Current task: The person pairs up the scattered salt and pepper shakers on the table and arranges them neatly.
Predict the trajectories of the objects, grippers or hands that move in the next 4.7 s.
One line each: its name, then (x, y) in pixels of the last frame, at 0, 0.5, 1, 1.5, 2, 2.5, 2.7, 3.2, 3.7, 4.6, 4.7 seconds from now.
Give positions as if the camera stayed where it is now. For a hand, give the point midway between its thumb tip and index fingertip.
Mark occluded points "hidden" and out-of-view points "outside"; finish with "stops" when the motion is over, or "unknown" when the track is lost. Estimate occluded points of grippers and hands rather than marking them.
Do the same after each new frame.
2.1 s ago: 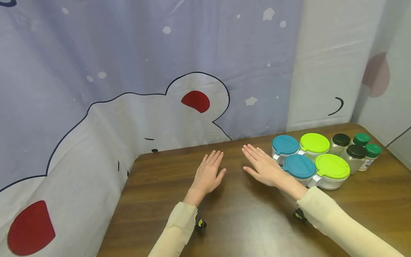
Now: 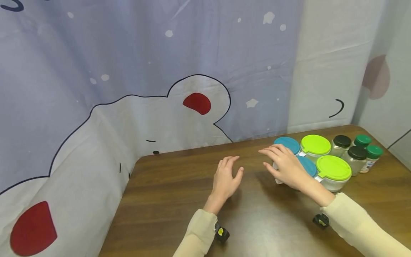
left hand: (238, 161) (241, 161) (245, 160) (251, 157) (257, 156) (264, 156) (264, 154) (268, 155) (273, 159) (282, 164) (282, 165)
right hand: (258, 157) (266, 155) (276, 150) (286, 146) (299, 140) (307, 139) (312, 138) (323, 136) (332, 138) (351, 139) (352, 139)

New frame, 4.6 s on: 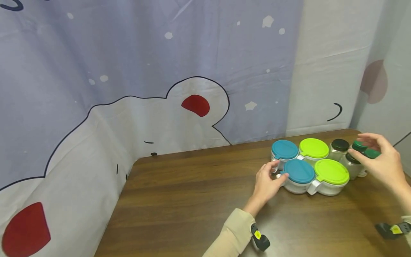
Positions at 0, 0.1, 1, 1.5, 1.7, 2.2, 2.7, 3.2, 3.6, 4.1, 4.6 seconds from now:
right hand: (349, 143) (350, 142) (362, 144) (367, 146) (369, 148) (368, 150) (366, 153) (364, 154) stops

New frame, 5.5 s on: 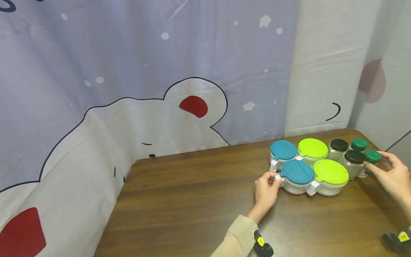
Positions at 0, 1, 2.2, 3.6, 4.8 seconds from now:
white seasoning pot with blue lid: (297, 177) (295, 177) (291, 178) (284, 177) (278, 177)
left hand: (278, 176) (277, 176) (273, 177) (266, 177) (259, 177)
right hand: (365, 155) (369, 156) (374, 156) (370, 153) (365, 150)

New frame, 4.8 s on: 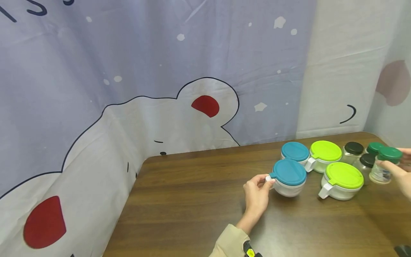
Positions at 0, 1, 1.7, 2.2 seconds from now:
white seasoning pot with blue lid: (289, 178) (283, 178) (276, 176) (271, 175)
labeled spice shaker with green cap: (385, 165) (370, 164) (356, 163) (343, 163)
left hand: (270, 177) (265, 177) (258, 175) (254, 175)
right hand: (381, 154) (367, 155) (351, 154) (338, 155)

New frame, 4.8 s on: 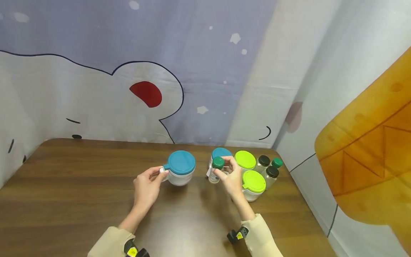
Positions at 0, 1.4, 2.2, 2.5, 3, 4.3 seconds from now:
white seasoning pot with blue lid: hidden (176, 165) (170, 164) (167, 163) (162, 162) (150, 161)
labeled spice shaker with green cap: hidden (206, 168) (196, 167) (193, 166) (187, 166) (174, 163)

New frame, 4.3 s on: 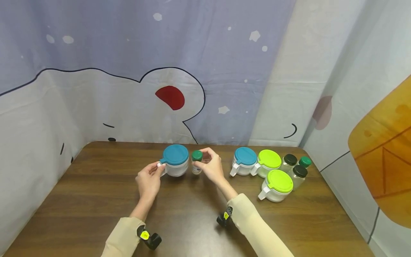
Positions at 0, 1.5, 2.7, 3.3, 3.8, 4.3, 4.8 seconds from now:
white seasoning pot with blue lid: (175, 160) (170, 158) (155, 156) (152, 156) (150, 156) stops
labeled spice shaker with green cap: (197, 162) (189, 159) (176, 158) (172, 157) (169, 157) stops
left hand: (161, 162) (155, 161) (142, 160) (139, 161) (137, 160) stops
right hand: (194, 157) (186, 155) (173, 153) (170, 153) (167, 152) stops

